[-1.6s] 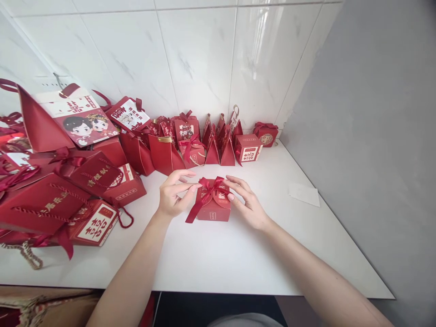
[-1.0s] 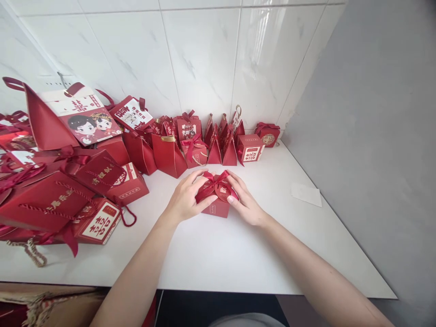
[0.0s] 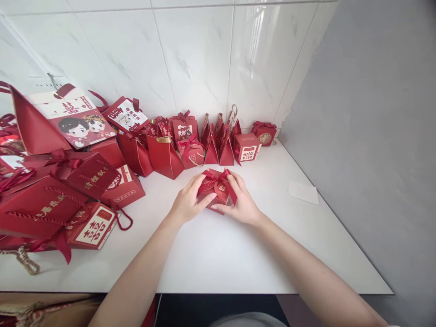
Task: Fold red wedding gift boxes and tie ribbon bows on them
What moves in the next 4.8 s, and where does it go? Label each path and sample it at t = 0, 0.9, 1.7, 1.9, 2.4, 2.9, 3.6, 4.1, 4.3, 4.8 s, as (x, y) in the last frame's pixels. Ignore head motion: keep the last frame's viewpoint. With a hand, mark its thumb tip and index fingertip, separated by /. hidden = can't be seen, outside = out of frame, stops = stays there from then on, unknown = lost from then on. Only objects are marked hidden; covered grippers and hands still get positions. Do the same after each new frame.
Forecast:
small red gift box with ribbon bow: (217, 191) (217, 191) (218, 188) (218, 186) (220, 182) (220, 182) (210, 200) stops
left hand: (213, 194)/(210, 174) (216, 192)/(206, 174) (215, 191)/(208, 174) (217, 194)/(210, 172) (222, 202)/(205, 168) (224, 203)/(206, 167) (172, 177)/(188, 187) (207, 189)/(204, 188) (206, 190)/(207, 190) (207, 192)/(209, 194)
right hand: (213, 206)/(224, 170) (214, 199)/(225, 173) (221, 194)/(229, 176) (219, 201)/(228, 172) (222, 201)/(235, 170) (221, 200)/(237, 170) (217, 214)/(218, 186) (223, 207)/(222, 196) (217, 205)/(214, 193) (218, 201)/(215, 191)

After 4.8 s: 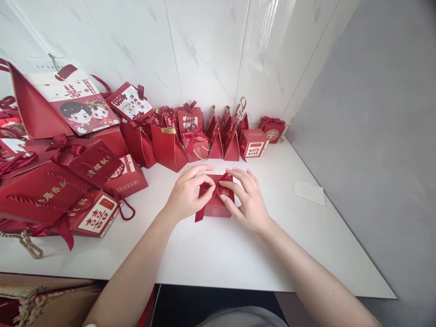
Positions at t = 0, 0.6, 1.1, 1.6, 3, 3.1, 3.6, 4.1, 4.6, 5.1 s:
left hand: (212, 186)/(214, 188) (206, 176)/(208, 171) (217, 180)/(220, 180) (221, 186)/(215, 171) (223, 193)/(220, 181) (222, 193)/(220, 181) (204, 184)/(207, 180) (208, 183)/(208, 187) (208, 182)/(210, 191) (206, 181)/(209, 188)
right hand: (224, 196)/(221, 185) (221, 209)/(213, 202) (218, 213)/(206, 214) (222, 216)/(215, 216) (235, 216)/(237, 226) (236, 216)/(237, 226) (241, 177)/(234, 181) (234, 179)/(234, 189) (233, 182)/(234, 189) (232, 183)/(237, 192)

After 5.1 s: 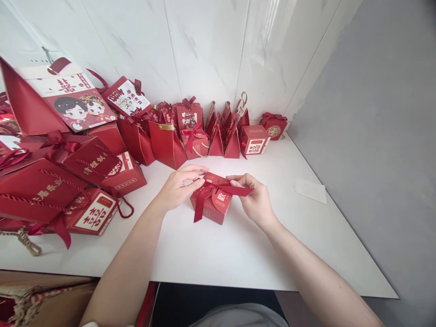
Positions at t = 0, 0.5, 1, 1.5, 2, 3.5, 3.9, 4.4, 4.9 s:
small red gift box with ribbon bow: (213, 198) (213, 199) (212, 204) (213, 207) (210, 193) (218, 188) (219, 188) (219, 186) (219, 180)
left hand: (205, 179)/(208, 186) (203, 181)/(200, 192) (219, 191)/(213, 178) (218, 201)/(215, 183) (196, 166)/(204, 167) (222, 196)/(217, 162) (224, 195)/(216, 162) (220, 185)/(211, 162) (213, 175)/(207, 162)
right hand: (232, 181)/(237, 191) (231, 183)/(237, 191) (227, 184)/(228, 191) (225, 182)/(228, 191) (235, 180)/(228, 178) (232, 201)/(229, 186) (234, 195)/(231, 196) (242, 182)/(245, 186) (222, 197)/(224, 170)

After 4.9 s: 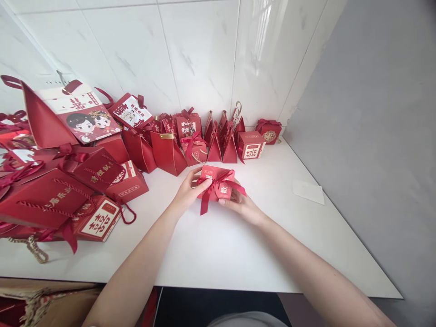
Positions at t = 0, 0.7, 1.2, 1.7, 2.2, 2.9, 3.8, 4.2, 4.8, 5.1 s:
small red gift box with ribbon bow: (217, 183) (226, 174) (192, 160) (217, 180) (220, 182) (224, 172) (222, 175) (223, 173) (210, 174) (194, 161)
left hand: (211, 179)/(206, 167) (212, 198)/(204, 160) (180, 165)/(188, 161) (204, 181)/(203, 172) (207, 184)/(207, 171) (218, 186)/(217, 174) (206, 181)/(213, 179) (208, 177)/(211, 174) (195, 172)/(206, 172) (170, 167)/(197, 162)
right hand: (220, 200)/(222, 174) (235, 183)/(231, 172) (232, 186)/(227, 183) (236, 183)/(226, 176) (232, 192)/(226, 177) (226, 192)/(242, 166) (236, 190)/(236, 169) (230, 190)/(243, 166) (238, 183)/(236, 172) (238, 179)/(238, 175)

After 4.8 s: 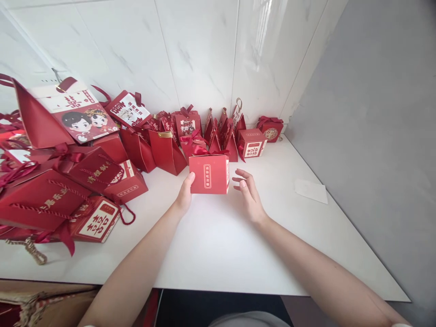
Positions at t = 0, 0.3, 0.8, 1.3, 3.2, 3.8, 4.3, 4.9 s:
small red gift box with ribbon bow: (209, 174) (193, 160) (184, 157) (207, 167) (224, 179) stops
left hand: (193, 171)/(205, 171) (168, 166)/(196, 161) (165, 168)/(202, 165) (185, 172)/(214, 179) (203, 176)/(227, 191) stops
right hand: (239, 182)/(236, 171) (238, 178)/(238, 174) (233, 182)/(237, 174) (209, 220)/(206, 220) unknown

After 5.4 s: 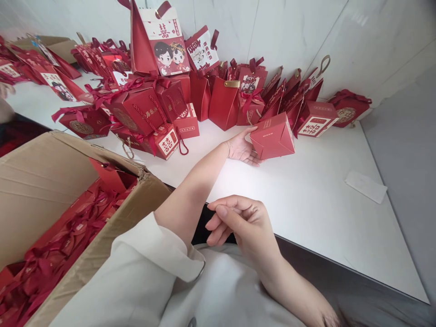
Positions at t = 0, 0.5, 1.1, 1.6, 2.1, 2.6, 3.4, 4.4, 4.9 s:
small red gift box with ribbon bow: (272, 136) (272, 137) (272, 137) (272, 137) (272, 137) (269, 137) (264, 141) (250, 127) (254, 133)
left hand: (255, 127)/(268, 151) (254, 126)/(267, 149) (256, 125)/(267, 154) (255, 125)/(268, 155) (254, 126)/(268, 154) (253, 126)/(267, 151) (253, 148)/(260, 126) (241, 117)/(236, 116) (255, 111)/(254, 107)
right hand: (217, 205)/(208, 212) (177, 234)/(206, 240) (163, 279)/(204, 276) (174, 279)/(208, 275) (205, 240)/(211, 244) (194, 254)/(213, 241) (271, 156)/(287, 127) (285, 117)/(275, 117) (291, 94)/(281, 103)

